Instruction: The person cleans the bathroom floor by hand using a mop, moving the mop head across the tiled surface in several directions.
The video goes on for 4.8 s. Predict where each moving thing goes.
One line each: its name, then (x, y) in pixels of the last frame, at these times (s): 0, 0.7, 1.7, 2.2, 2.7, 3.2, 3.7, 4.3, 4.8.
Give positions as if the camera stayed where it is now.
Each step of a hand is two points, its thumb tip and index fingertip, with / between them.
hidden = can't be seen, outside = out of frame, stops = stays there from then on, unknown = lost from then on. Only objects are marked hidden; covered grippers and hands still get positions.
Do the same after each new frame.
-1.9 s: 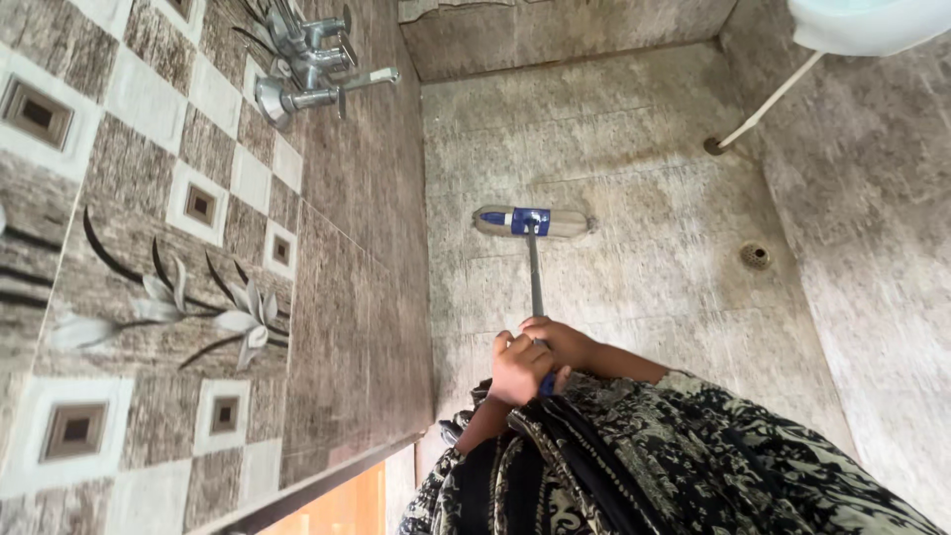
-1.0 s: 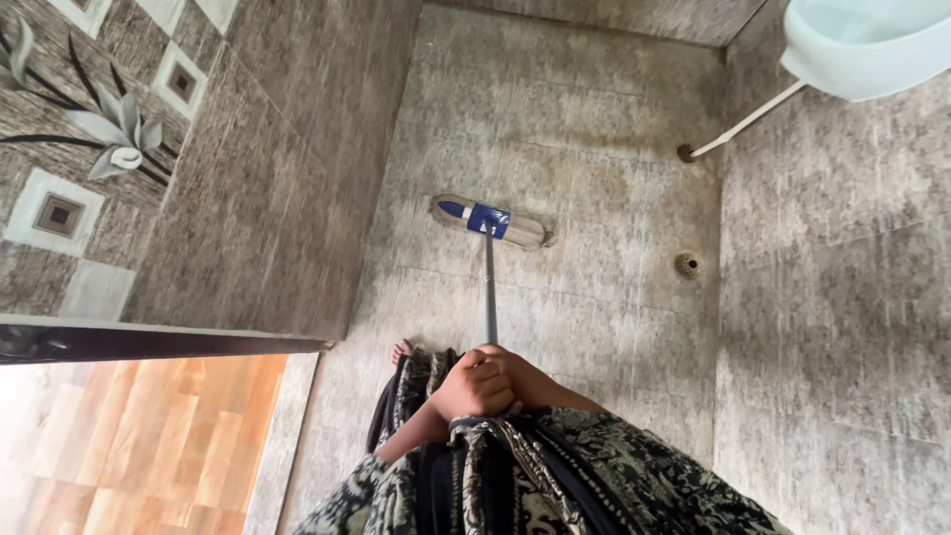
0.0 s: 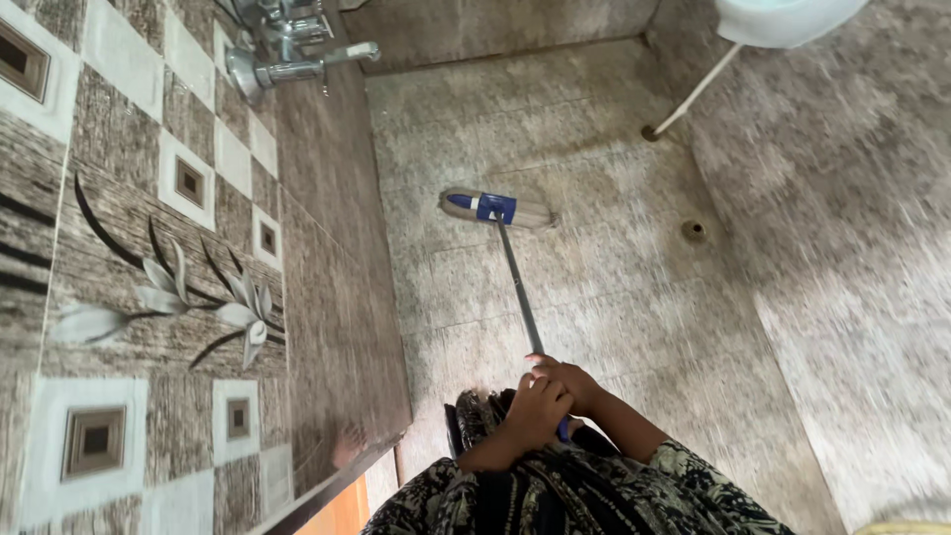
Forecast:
flat mop with blue and white head and grey handle: (498, 213) (585, 391) (545, 278) (538, 269) (574, 348) (583, 402) (547, 491) (574, 524) (598, 411)
left hand: (581, 425)/(565, 404) outside (569, 468)/(563, 444) (569, 468)/(558, 435) outside/(609, 524) outside outside outside outside
right hand: (539, 398)/(533, 381) outside/(599, 528) (532, 453)/(519, 417) (530, 414)/(525, 386) (589, 522)/(575, 482) outside outside outside outside

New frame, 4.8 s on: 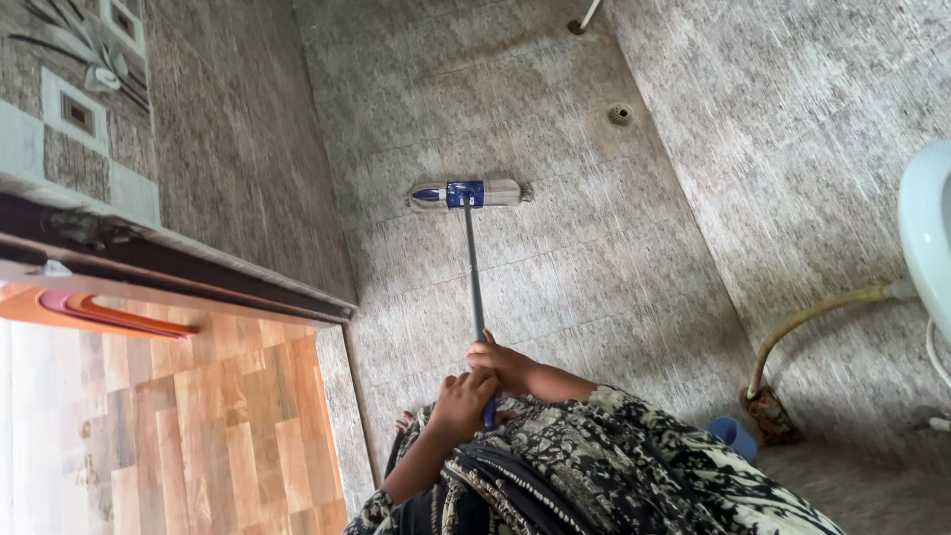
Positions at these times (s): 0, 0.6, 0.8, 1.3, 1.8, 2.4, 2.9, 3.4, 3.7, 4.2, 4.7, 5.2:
flat mop with blue and white head and grey handle: (465, 198) (432, 289) (413, 334) (423, 324) (464, 236) (453, 256) (433, 326) (453, 291) (470, 251) (462, 263) (446, 320) (455, 293)
left hand: (513, 413)/(493, 387) (461, 469)/(447, 442) (442, 518)/(420, 492) (433, 498)/(417, 489) (487, 416)/(482, 406) (484, 449)/(473, 419) (437, 497)/(425, 495) (469, 444)/(459, 441) (492, 399)/(485, 388) (493, 428)/(478, 401) (441, 485)/(424, 480) (459, 434)/(446, 434)
right hand: (476, 374)/(475, 370) (446, 433)/(432, 411) (427, 460)/(425, 449) (418, 445)/(410, 439) (462, 396)/(453, 380) (460, 380)/(462, 362) (442, 464)/(440, 448) (447, 429)/(438, 384) (472, 396)/(457, 362) (469, 407)/(465, 391) (434, 435)/(434, 426) (446, 393)/(440, 388)

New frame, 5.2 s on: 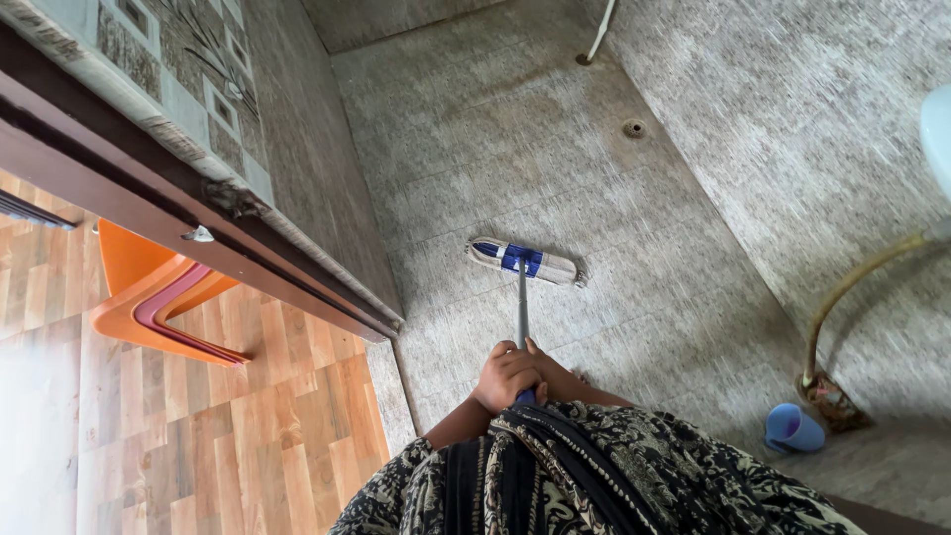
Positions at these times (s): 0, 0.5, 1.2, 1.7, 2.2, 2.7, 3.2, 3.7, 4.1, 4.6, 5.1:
flat mop with blue and white head and grey handle: (522, 263) (529, 221) (511, 279) (513, 277) (531, 221) (522, 226) (510, 289) (524, 255) (548, 210) (535, 238) (528, 274)
left hand: (545, 380)/(532, 383) (575, 351)/(564, 339) (544, 429)/(522, 414) (539, 415)/(525, 412) (551, 352)/(542, 346) (561, 377)/(544, 348) (537, 434)/(517, 415) (531, 389)/(520, 388) (547, 342)/(539, 330) (548, 388)/(534, 361) (525, 421)/(510, 413)
right hand: (516, 366)/(508, 365) (544, 351)/(535, 340) (509, 402)/(510, 397) (516, 400)/(506, 390) (525, 352)/(520, 342) (534, 363)/(530, 346) (513, 422)/(502, 389) (506, 394)/(495, 372) (521, 339)/(513, 322) (526, 375)/(519, 352) (507, 418)/(504, 399)

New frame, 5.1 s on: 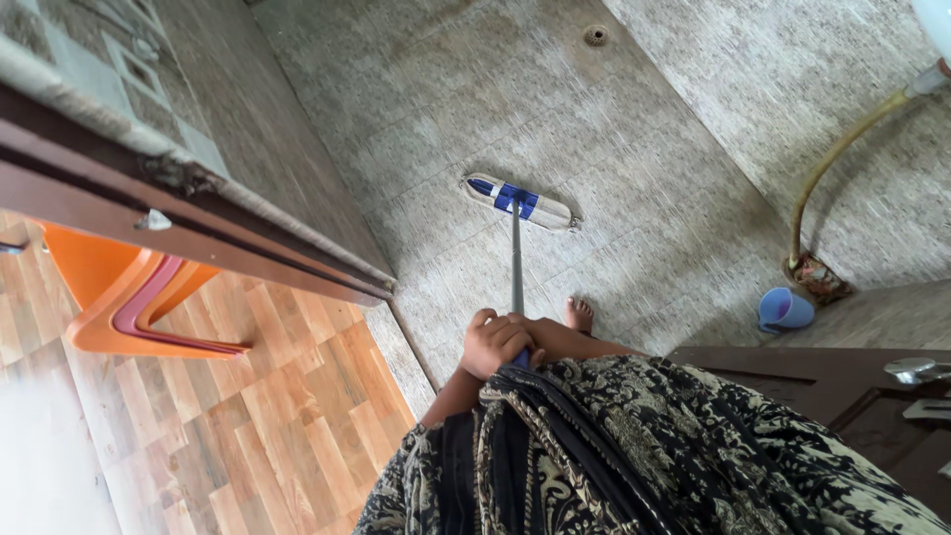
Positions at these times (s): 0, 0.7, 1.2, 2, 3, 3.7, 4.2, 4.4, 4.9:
flat mop with blue and white head and grey handle: (516, 204) (530, 115) (530, 139) (525, 178) (553, 102) (501, 208) (534, 141) (549, 119) (539, 122)
left hand: (539, 348)/(523, 342) (558, 268)/(550, 256) (550, 298)/(543, 278) (532, 347)/(522, 340) (527, 274)/(519, 255) (481, 363)/(465, 355) (476, 323)/(471, 309) (473, 328)/(481, 306) (472, 296)/(484, 276)
right hand: (518, 351)/(512, 333) (543, 280)/(527, 251) (547, 288)/(533, 272) (503, 348)/(495, 336) (510, 285)/(497, 259) (459, 365)/(460, 346) (456, 321)/(447, 308) (469, 316)/(465, 302) (469, 286)/(462, 269)

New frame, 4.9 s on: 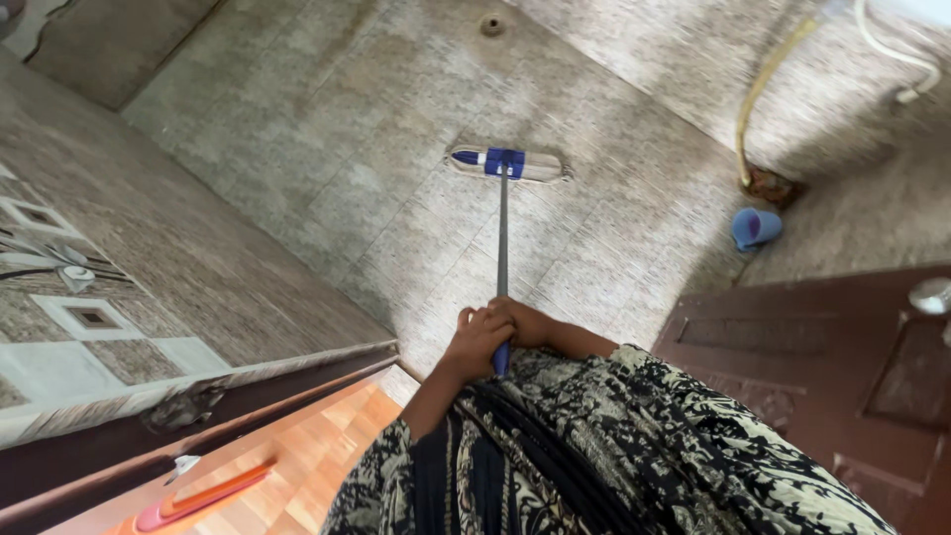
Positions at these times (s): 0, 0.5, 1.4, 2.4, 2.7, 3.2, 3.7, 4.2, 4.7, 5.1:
flat mop with blue and white head and grey handle: (505, 165) (473, 236) (482, 234) (575, 42) outside outside (622, 100) (652, 109) (659, 51) (671, 48)
left hand: (507, 358)/(512, 335) (483, 422)/(473, 394) (461, 390)/(447, 381) (567, 199)/(561, 184) (559, 121)/(560, 108) (543, 111)/(538, 97) (584, 221)/(568, 199) (621, 254)/(607, 229) (661, 181)/(660, 164) (667, 173)/(674, 163)
right hand: (496, 345)/(483, 331) (461, 389)/(452, 371) (436, 390)/(437, 368) (528, 208)/(527, 183) (528, 156)/(530, 133) (507, 152)/(517, 127) (547, 221)/(554, 209) (580, 231)/(585, 216) (602, 157)/(611, 145) (606, 148)/(616, 137)

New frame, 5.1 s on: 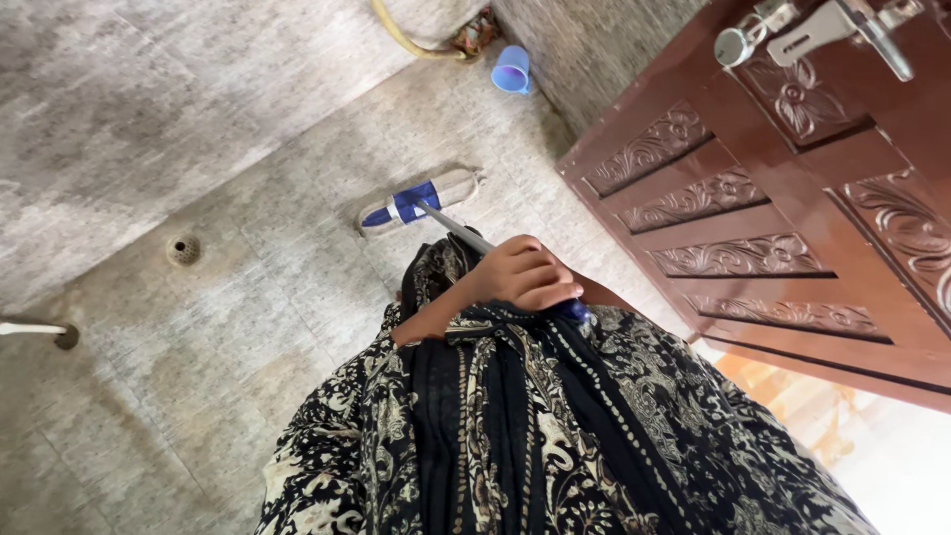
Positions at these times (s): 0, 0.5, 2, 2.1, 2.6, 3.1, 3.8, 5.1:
flat mop with blue and white head and grey handle: (418, 202) (492, 232) (332, 100) (338, 103) (466, 152) (454, 114) (397, 19) (534, 229)
left hand: (578, 284)/(581, 284) (628, 360)/(633, 356) (480, 262)/(485, 254) (486, 267)/(488, 259) (611, 293)/(604, 287) (606, 277)/(598, 276) (539, 198)/(524, 189) (651, 379)/(648, 378)
right hand: (496, 304)/(482, 283) (563, 341)/(544, 321) (428, 227)/(422, 225) (439, 232)/(434, 229) (575, 282)/(571, 281) (574, 260)/(573, 260) (488, 181)/(480, 180) (608, 359)/(596, 360)

